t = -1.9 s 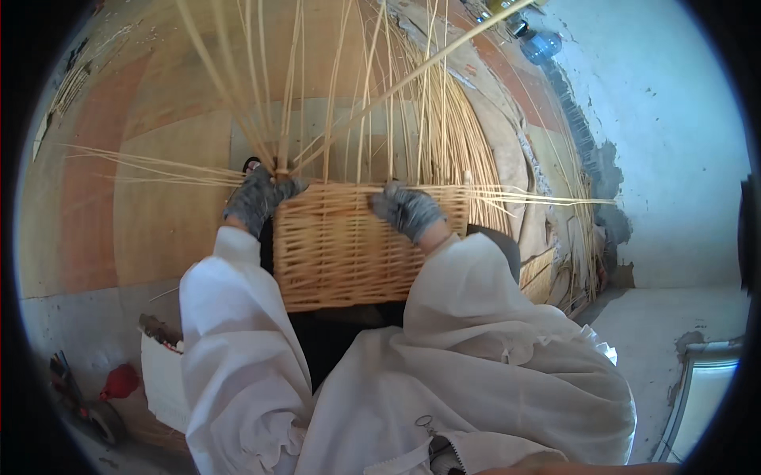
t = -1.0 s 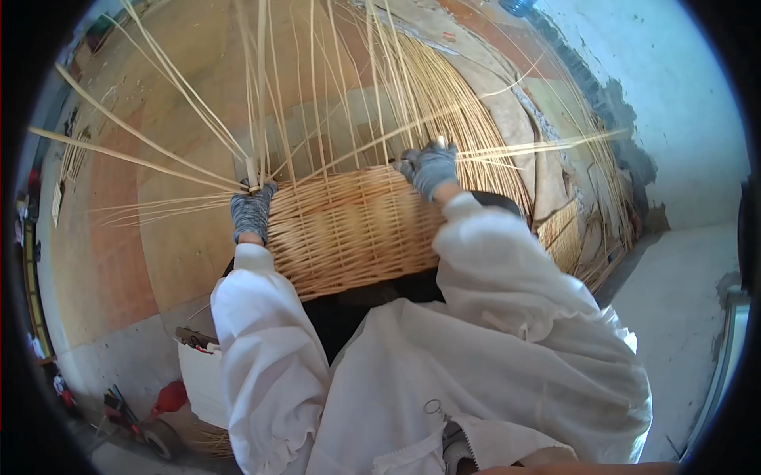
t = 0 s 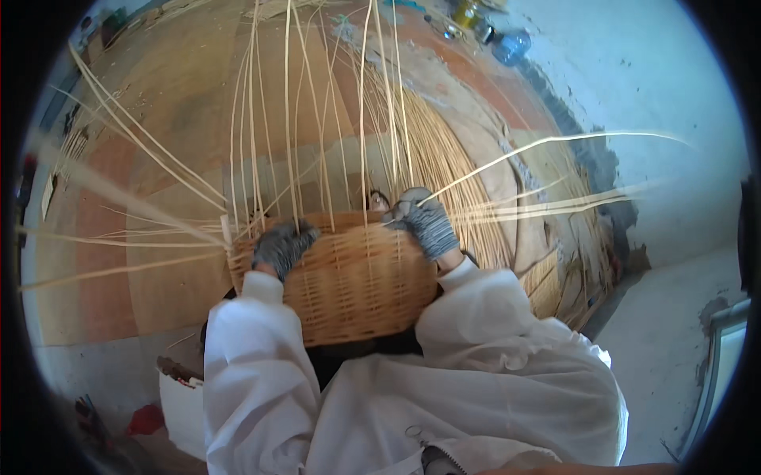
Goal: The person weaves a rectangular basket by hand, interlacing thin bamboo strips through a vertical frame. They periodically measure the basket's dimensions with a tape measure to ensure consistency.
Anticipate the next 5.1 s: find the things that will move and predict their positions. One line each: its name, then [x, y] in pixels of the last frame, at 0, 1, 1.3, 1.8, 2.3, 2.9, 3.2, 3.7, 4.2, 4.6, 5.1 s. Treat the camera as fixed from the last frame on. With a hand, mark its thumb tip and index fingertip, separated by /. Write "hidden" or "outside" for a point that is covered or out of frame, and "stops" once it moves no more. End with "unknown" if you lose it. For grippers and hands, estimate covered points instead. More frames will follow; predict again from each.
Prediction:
rectangular woven basket: [339, 279] [337, 270] [331, 277] [335, 287] [323, 263] [324, 273] [326, 276] [321, 279] [340, 264] [349, 262] [364, 245]
left hand: [312, 227]/[303, 232] [389, 208]/[367, 211] [403, 234]/[381, 206] [269, 290]/[248, 272] [250, 250]/[251, 226] [263, 240]/[256, 232] [289, 221]/[284, 226] [280, 234]/[274, 233] [303, 197]/[283, 185] [345, 207]/[331, 213] [361, 183]/[342, 167]
right hand: [401, 199]/[399, 200] [395, 157]/[398, 136] [456, 168]/[461, 162] [399, 280]/[410, 256] [213, 224]/[211, 214] [343, 204]/[348, 202] [291, 165]/[288, 129] [336, 147]/[340, 150] [394, 186]/[391, 188] [363, 137]/[365, 119] [446, 171]/[446, 162]

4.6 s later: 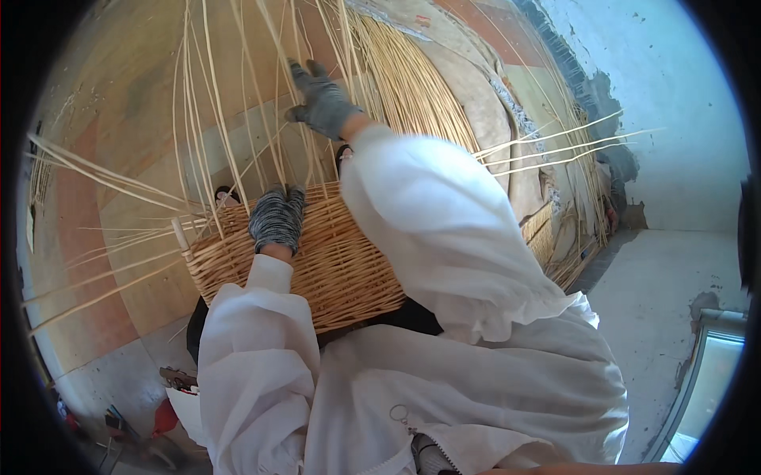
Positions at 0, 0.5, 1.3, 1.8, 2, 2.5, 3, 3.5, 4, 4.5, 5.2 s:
rectangular woven basket: [312, 259] [321, 250] [307, 254] [297, 258] [291, 256] [287, 264] [362, 255] [289, 274] [287, 275] [270, 273] [306, 257]
left hand: [295, 198]/[282, 205] [307, 169]/[282, 153] [396, 205]/[368, 186] [440, 181]/[423, 171] [451, 180]/[439, 181] [418, 181]/[413, 176] [379, 123]/[372, 117] [205, 270]/[189, 260] [199, 264]/[186, 252] [203, 242]/[199, 240] [221, 210]/[215, 207]
right hand: [303, 107]/[302, 86] [410, 144]/[410, 130] [438, 160]/[431, 164] [426, 154]/[411, 143] [371, 176]/[367, 173] [388, 180]/[382, 178] [364, 176]/[374, 170] [258, 228]/[251, 214] [246, 222]/[244, 209] [235, 138]/[231, 130] [300, 180]/[295, 180]

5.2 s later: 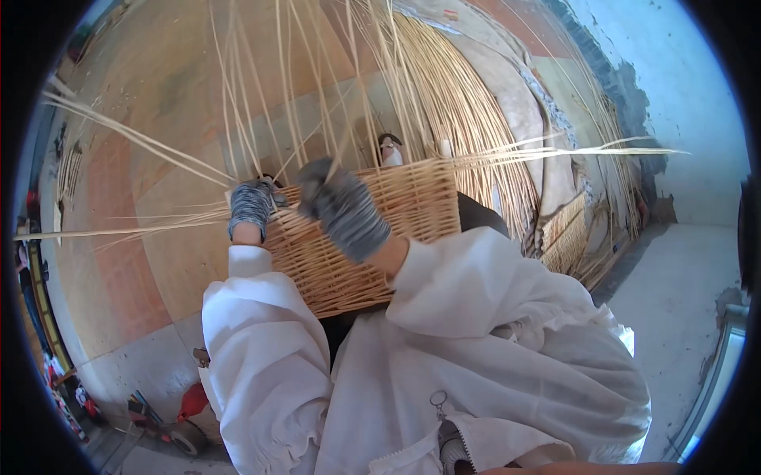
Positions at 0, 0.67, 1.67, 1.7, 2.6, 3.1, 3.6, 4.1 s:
rectangular woven basket: [354, 237] [355, 238] [300, 259] [295, 270] [321, 256] [340, 236] [342, 245] [344, 231]
left hand: [272, 189]/[265, 186] [356, 197]/[333, 185] [262, 226]/[242, 217] [259, 227]/[241, 219] [261, 241]/[239, 230] [325, 221]/[293, 185] [305, 185]/[295, 178] [407, 183]/[386, 144]
right hand: [356, 161]/[352, 161] [428, 150]/[424, 141] [222, 145]/[219, 147] [214, 148]/[213, 149] [277, 178]/[274, 184] [308, 147]/[305, 128] [371, 145]/[364, 134] [442, 127]/[447, 115]

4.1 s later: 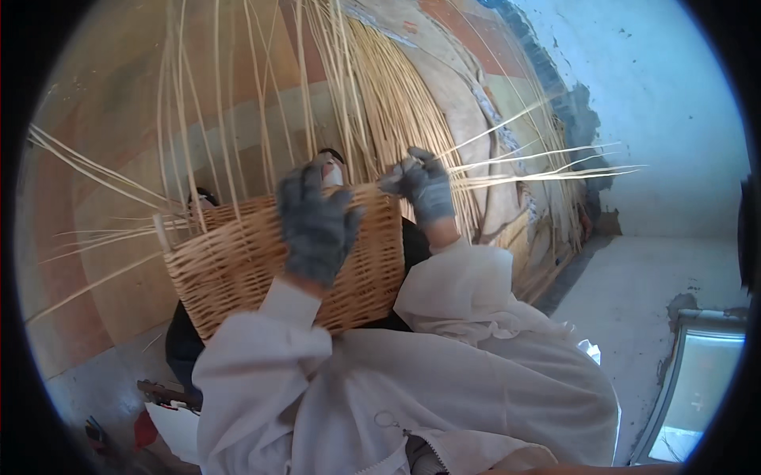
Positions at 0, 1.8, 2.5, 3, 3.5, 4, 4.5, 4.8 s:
rectangular woven basket: [285, 261] [290, 265] [286, 255] [275, 266] [283, 248] [263, 266] [258, 260] [258, 260]
blue tape measure: hidden hidden hidden hidden hidden [406, 280] [463, 303] [418, 328]
left hand: [356, 210]/[335, 166] [215, 220]/[204, 197] [359, 205]/[337, 167] [363, 184]/[344, 178] [318, 188]/[296, 172] [329, 187]/[298, 175] [441, 304]/[434, 283] [369, 313]/[368, 304]
right hand: [397, 149]/[403, 136] [292, 159]/[288, 149] [371, 104]/[375, 75] [375, 203]/[384, 192] [446, 238]/[450, 212] [418, 294]/[424, 290] [459, 300]/[456, 295] [411, 319]/[413, 309]

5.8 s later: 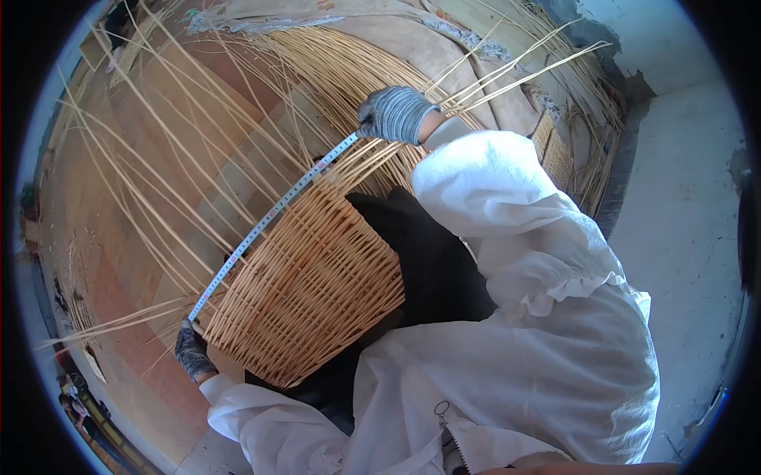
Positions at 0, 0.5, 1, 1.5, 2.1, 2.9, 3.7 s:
rectangular woven basket: [303, 283] [309, 260] [341, 279] [309, 268] [302, 280] [295, 283] [303, 303]
blue tape measure: [365, 129] [517, 230] [528, 216] [474, 300] [406, 204] [363, 123] hidden
left hand: [187, 319]/[191, 321] [293, 218]/[260, 195] [424, 324]/[345, 268] [195, 352]/[195, 326] [178, 371]/[169, 347] [170, 364]/[171, 342] [170, 385]/[190, 378]
right hand: [361, 131]/[370, 123] [518, 230]/[522, 225] [528, 197]/[514, 192] [461, 276]/[447, 265] [405, 220]/[415, 223] [365, 133]/[374, 128] [235, 259]/[248, 227]

